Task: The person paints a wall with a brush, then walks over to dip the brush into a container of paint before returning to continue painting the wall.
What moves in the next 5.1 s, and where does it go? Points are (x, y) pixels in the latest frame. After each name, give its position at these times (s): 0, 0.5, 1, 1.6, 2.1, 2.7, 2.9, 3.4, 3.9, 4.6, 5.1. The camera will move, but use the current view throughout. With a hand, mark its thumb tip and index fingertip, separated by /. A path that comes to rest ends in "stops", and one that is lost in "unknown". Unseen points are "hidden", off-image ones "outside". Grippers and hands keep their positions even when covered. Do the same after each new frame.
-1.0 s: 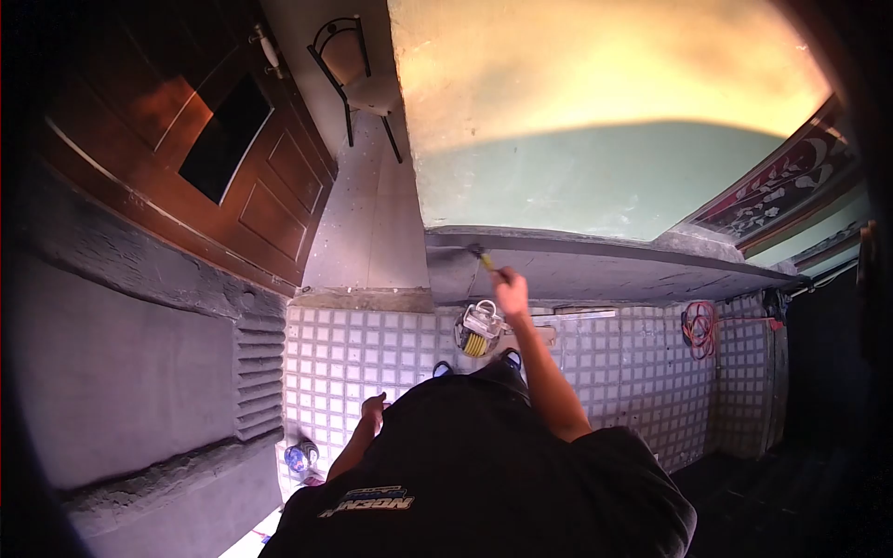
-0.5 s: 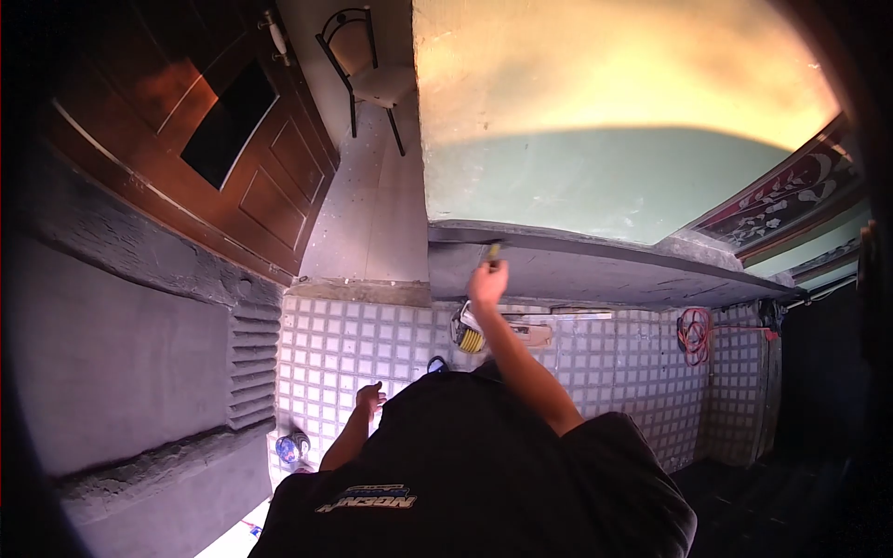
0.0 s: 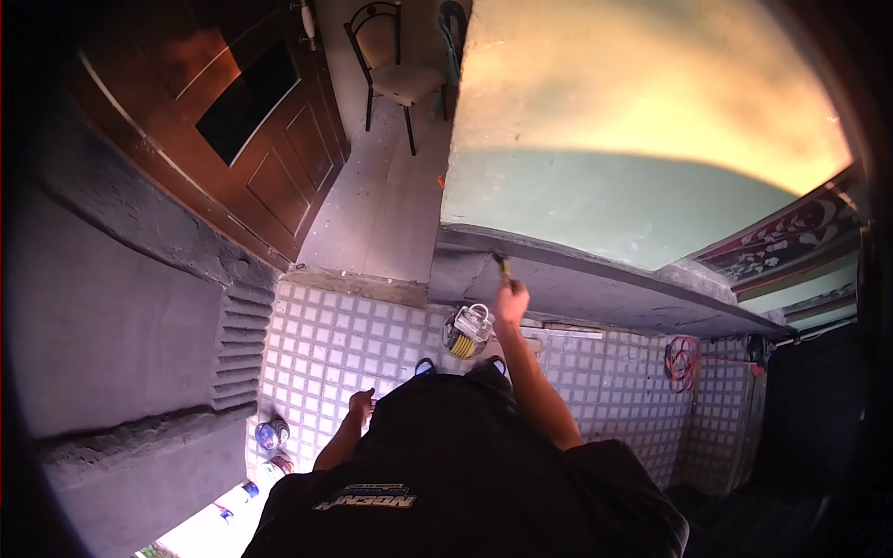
yellow-handled paintbrush: (504, 268) (421, 253) (531, 274) (446, 257) (562, 274) (513, 265) (519, 268) (451, 252) (573, 278) (653, 299) (573, 287)
left hand: (371, 387)/(373, 395) (367, 380)/(370, 387) (366, 393)/(368, 400) (365, 381)/(368, 388) (371, 393)/(370, 398) (378, 378)/(379, 384) (379, 393)/(379, 400) (375, 379)/(377, 384) (372, 381)/(373, 387) (410, 366)/(408, 371) (459, 356)/(453, 361)
right hand: (502, 278)/(498, 283) (433, 263)/(427, 267) (518, 280)/(512, 285) (455, 268)/(451, 273) (552, 281)/(552, 283) (509, 279)/(504, 283) (506, 280)/(502, 284) (454, 264)/(452, 268) (562, 284)/(559, 289) (654, 311)/(652, 310) (583, 300)/(580, 297)

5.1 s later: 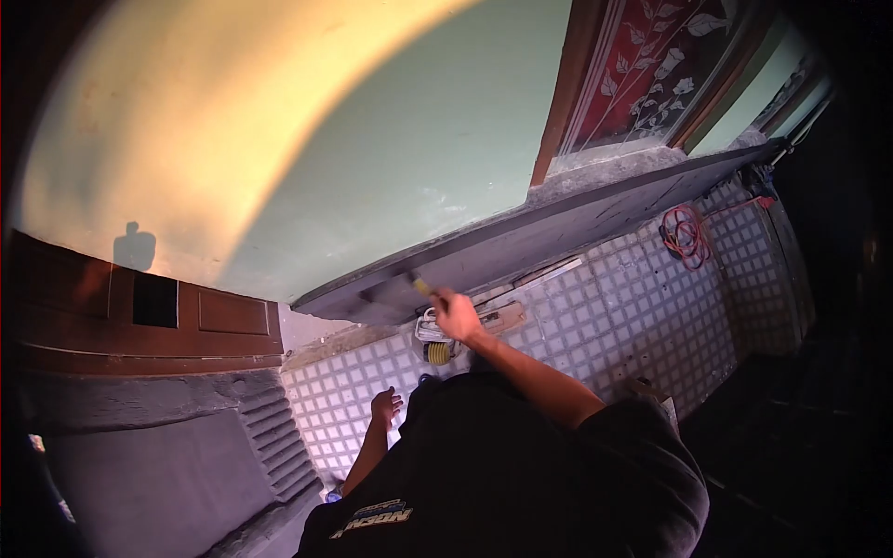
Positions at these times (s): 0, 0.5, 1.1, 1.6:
yellow-handled paintbrush: (423, 287) (607, 218) (496, 249) (530, 235)
right hand: (439, 294)/(440, 290) (600, 230)/(597, 234) (508, 264)/(505, 262) (531, 249)/(529, 248)

